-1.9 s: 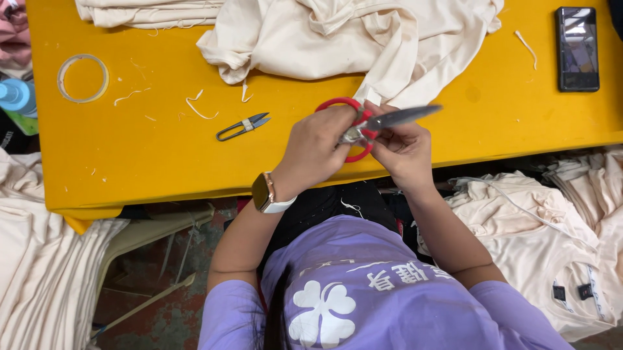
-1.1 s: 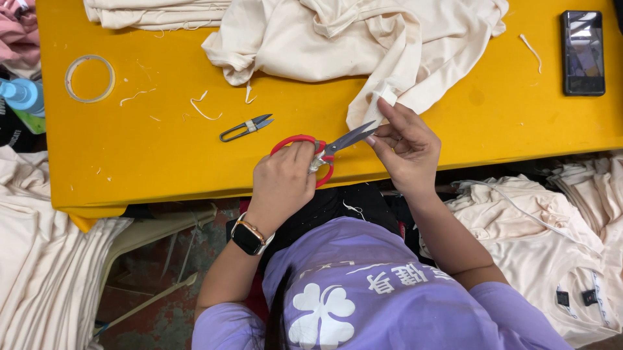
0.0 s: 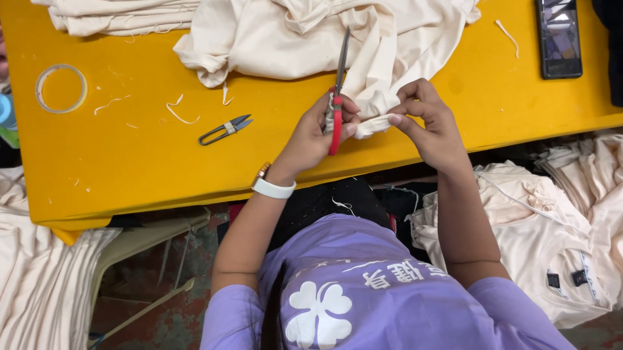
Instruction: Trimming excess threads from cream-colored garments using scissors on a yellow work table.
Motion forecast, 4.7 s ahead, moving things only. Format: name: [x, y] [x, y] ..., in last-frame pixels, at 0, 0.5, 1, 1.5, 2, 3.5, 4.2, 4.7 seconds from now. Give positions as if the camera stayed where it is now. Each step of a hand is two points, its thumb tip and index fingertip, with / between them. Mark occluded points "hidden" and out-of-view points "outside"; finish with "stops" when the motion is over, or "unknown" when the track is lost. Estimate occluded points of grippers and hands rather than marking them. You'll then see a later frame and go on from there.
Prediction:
red-handled scissors: [337, 99] [341, 119] [336, 110] [326, 139] [332, 154] [290, 139] [271, 155] [294, 168]
left hand: [356, 127]/[354, 107] [361, 142]/[351, 130] [366, 141]/[350, 126] [327, 161]/[316, 146] [320, 179]/[321, 162] [325, 151]/[309, 146] [308, 167]/[293, 165] [323, 175]/[308, 173]
right hand: [391, 115]/[385, 118] [387, 122]/[378, 133] [383, 122]/[376, 135] [396, 123]/[386, 133] [396, 125]/[385, 134] [382, 140]/[382, 95] [413, 82]/[417, 45] [381, 131]/[389, 103]

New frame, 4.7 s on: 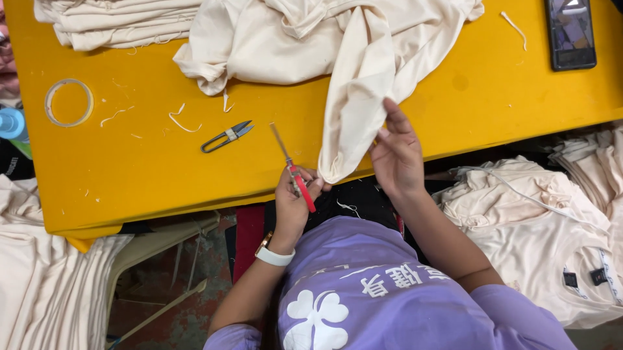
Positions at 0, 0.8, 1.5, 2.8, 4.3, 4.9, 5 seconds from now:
red-handled scissors: [294, 172] [317, 148] [356, 133] [316, 125] [335, 132] [321, 130] [317, 125]
left hand: [323, 179]/[309, 177] [350, 151]/[333, 147] [350, 139]/[345, 135] [349, 137]/[337, 132] [341, 140]/[333, 136] [347, 144]/[337, 139] [340, 138]/[328, 135]
right hand: [381, 132]/[388, 103] [377, 136]/[401, 93] [366, 138]/[386, 99] [366, 136]/[380, 93] [356, 139]/[370, 97] [362, 135]/[383, 90] [357, 138]/[379, 89]

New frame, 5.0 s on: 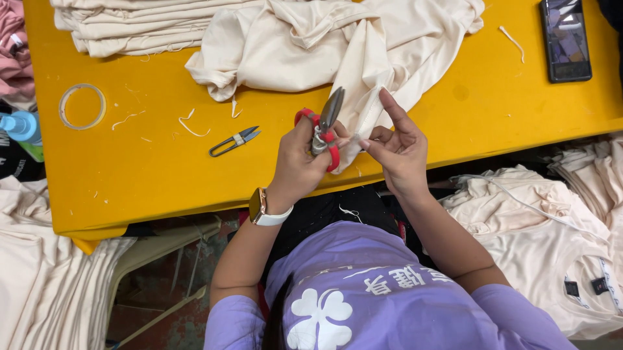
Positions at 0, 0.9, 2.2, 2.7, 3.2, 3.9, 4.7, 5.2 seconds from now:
red-handled scissors: [323, 130] [329, 129] [354, 127] [326, 125] [324, 130] [318, 128] [327, 134] [311, 138]
left hand: [345, 143]/[334, 140] [346, 152]/[338, 139] [344, 144]/[340, 131] [336, 148]/[333, 138] [337, 150]/[331, 141] [338, 148]/[330, 140] [335, 156]/[330, 147] [341, 153]/[326, 146]

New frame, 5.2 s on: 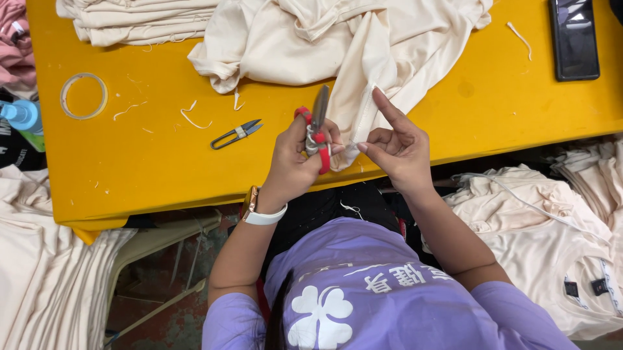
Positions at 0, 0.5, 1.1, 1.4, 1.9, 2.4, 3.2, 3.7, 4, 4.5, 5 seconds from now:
red-handled scissors: [315, 131] [307, 136] [311, 149] [309, 130] [349, 129] [307, 150] [327, 144] [346, 138] [326, 121] [324, 128] [343, 142]
left hand: [345, 147]/[331, 140] [307, 156]/[295, 144] [281, 169]/[295, 149] [320, 151]/[307, 140] [341, 144]/[334, 138] [280, 167]/[292, 148] [354, 158]/[337, 151] [353, 145]/[343, 141] [351, 139]/[339, 131] [354, 145]/[336, 137] [346, 149]/[340, 140]
right hand: [361, 147]/[379, 97] [365, 146]/[381, 94] [362, 145]/[382, 91] [360, 143]/[382, 90] [358, 145]/[376, 98] [359, 144]/[378, 91] [366, 137]/[379, 109] [357, 145]/[372, 110] stops

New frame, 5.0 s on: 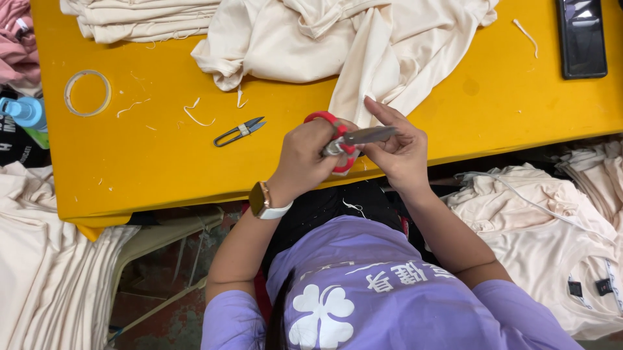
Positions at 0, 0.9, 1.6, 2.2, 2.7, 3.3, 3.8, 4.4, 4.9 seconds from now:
red-handled scissors: [347, 140] [301, 143] [309, 131] [333, 132] [335, 134] [338, 119] [321, 132] [309, 143] [349, 131]
left hand: [350, 147]/[344, 138] [316, 160]/[301, 149] [315, 154]/[306, 139] [357, 154]/[342, 145] [359, 157]/[344, 147] [357, 139]/[347, 133] [314, 155]/[307, 132] [278, 165]/[291, 144] [353, 143]/[346, 133]

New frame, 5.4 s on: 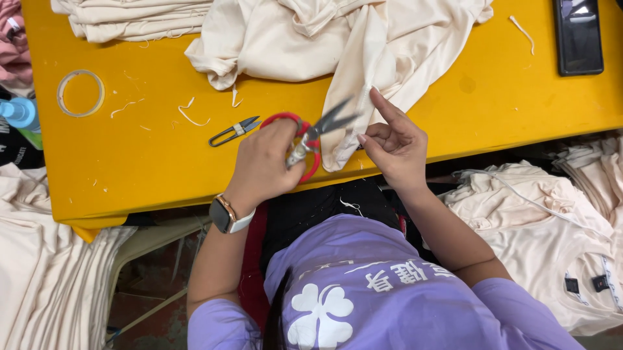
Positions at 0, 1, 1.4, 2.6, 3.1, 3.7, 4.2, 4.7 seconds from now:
red-handled scissors: [311, 135] [331, 134] [312, 117] [337, 160] [342, 158] [345, 157] [347, 153] [351, 152]
left hand: [303, 161]/[298, 138] [347, 149]/[334, 141] [335, 135]/[324, 125] [327, 186]/[324, 172] [332, 186]/[332, 171] [336, 183]/[336, 166] [339, 182]/[338, 165] [344, 181]/[342, 164]
right hand: [360, 139]/[377, 97] [356, 144]/[367, 115] [354, 147]/[365, 115] [361, 142]/[382, 101] [362, 142]/[386, 101] [365, 137]/[387, 97] [366, 137]/[389, 96] [374, 132]/[394, 98]

